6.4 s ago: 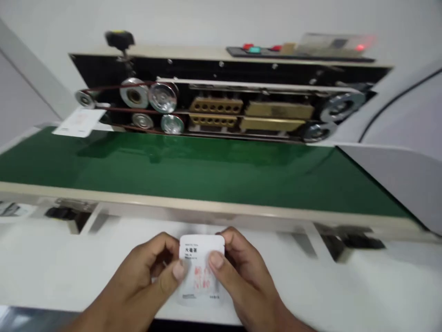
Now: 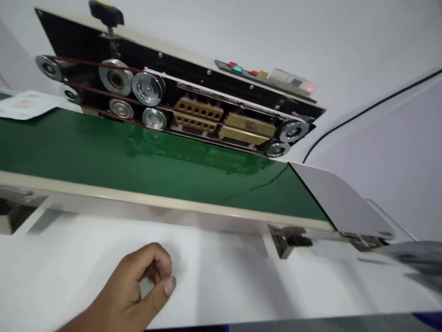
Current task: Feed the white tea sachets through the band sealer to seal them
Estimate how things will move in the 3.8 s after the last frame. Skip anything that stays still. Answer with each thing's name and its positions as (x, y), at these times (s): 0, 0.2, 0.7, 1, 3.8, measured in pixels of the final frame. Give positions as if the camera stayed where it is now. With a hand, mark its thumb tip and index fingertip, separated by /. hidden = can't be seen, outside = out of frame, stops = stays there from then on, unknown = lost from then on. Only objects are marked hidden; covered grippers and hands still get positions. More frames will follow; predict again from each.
small stack of white tea sachets: hidden (276, 293) (180, 276) (175, 283) hidden
white tea sachet: hidden hidden (182, 271) (199, 270) (115, 110)
left hand: (174, 272)/(169, 280) (182, 290)/(187, 264) (171, 251)/(191, 253) (174, 253)/(181, 249) unknown

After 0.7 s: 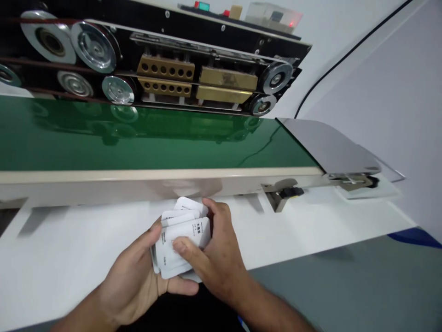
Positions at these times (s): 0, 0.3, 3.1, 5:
white tea sachet: (186, 240) (202, 236) (66, 80) (66, 80)
right hand: (178, 242)/(203, 201) (212, 223)/(217, 204) (218, 231)/(249, 192) (312, 103)/(319, 98)

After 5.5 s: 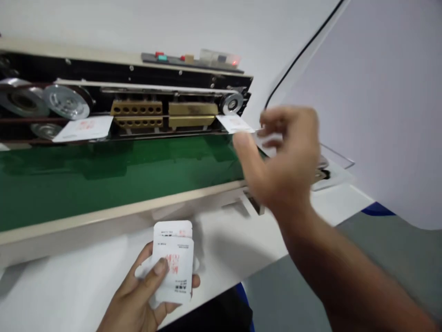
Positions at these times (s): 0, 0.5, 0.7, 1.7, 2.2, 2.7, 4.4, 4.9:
small stack of white tea sachets: (171, 261) (161, 254) (164, 253) hidden hidden (173, 272) hidden hidden
white tea sachet: (173, 269) (188, 258) (200, 256) (226, 239) (263, 125) (230, 124) stops
white tea sachet: hidden hidden hidden hidden hidden (175, 264) (225, 241) (269, 125)
left hand: (164, 250)/(161, 238) (158, 243)/(153, 228) (158, 243)/(155, 231) unknown
right hand: (233, 146)/(250, 132) (188, 257)/(199, 262) (201, 252)/(204, 256) (227, 241)/(242, 209) (268, 127)/(269, 120) (248, 124)/(261, 110) (228, 245)/(227, 217) (266, 125)/(267, 120)

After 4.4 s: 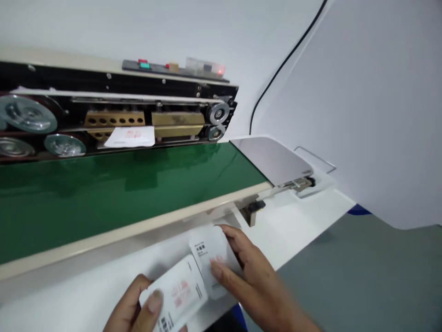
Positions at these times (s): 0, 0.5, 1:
white tea sachet: (213, 259) (255, 133) (219, 136)
right hand: (216, 265)/(215, 231) (252, 133)/(252, 128) (225, 144)/(238, 124)

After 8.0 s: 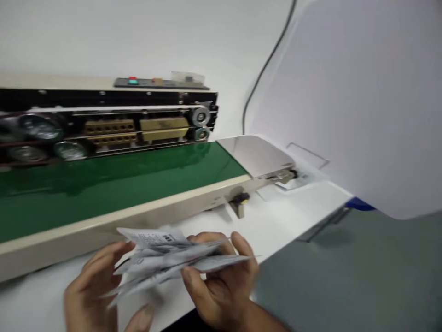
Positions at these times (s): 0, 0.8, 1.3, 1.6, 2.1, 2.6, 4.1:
thick stack of white tea sachets: (173, 261) (143, 266) (147, 261) (148, 258) (157, 267) (156, 272) (158, 282)
right hand: (196, 266)/(242, 235) (151, 295)/(159, 238) (152, 295)/(169, 222) (163, 278)/(170, 229) (162, 297)/(163, 238) (155, 311)/(166, 242) (197, 228)/(194, 221)

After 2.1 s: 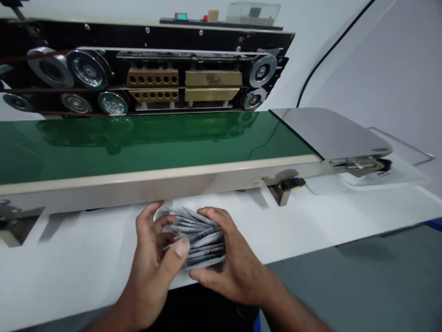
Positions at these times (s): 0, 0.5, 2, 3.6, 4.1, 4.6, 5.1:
thick stack of white tea sachets: (195, 238) (198, 244) (197, 252) hidden hidden hidden (201, 245)
white tea sachet: hidden hidden (232, 209) (282, 185) (301, 95) (257, 93) (257, 93)
left hand: (175, 232)/(161, 205) (194, 252)/(183, 213) (200, 236)/(184, 211) unknown
right hand: (197, 266)/(205, 212) (192, 277)/(211, 217) (253, 210)/(247, 202) (281, 183)/(294, 147) (299, 88)/(293, 89) (265, 106)/(285, 81) (221, 234)/(226, 206)

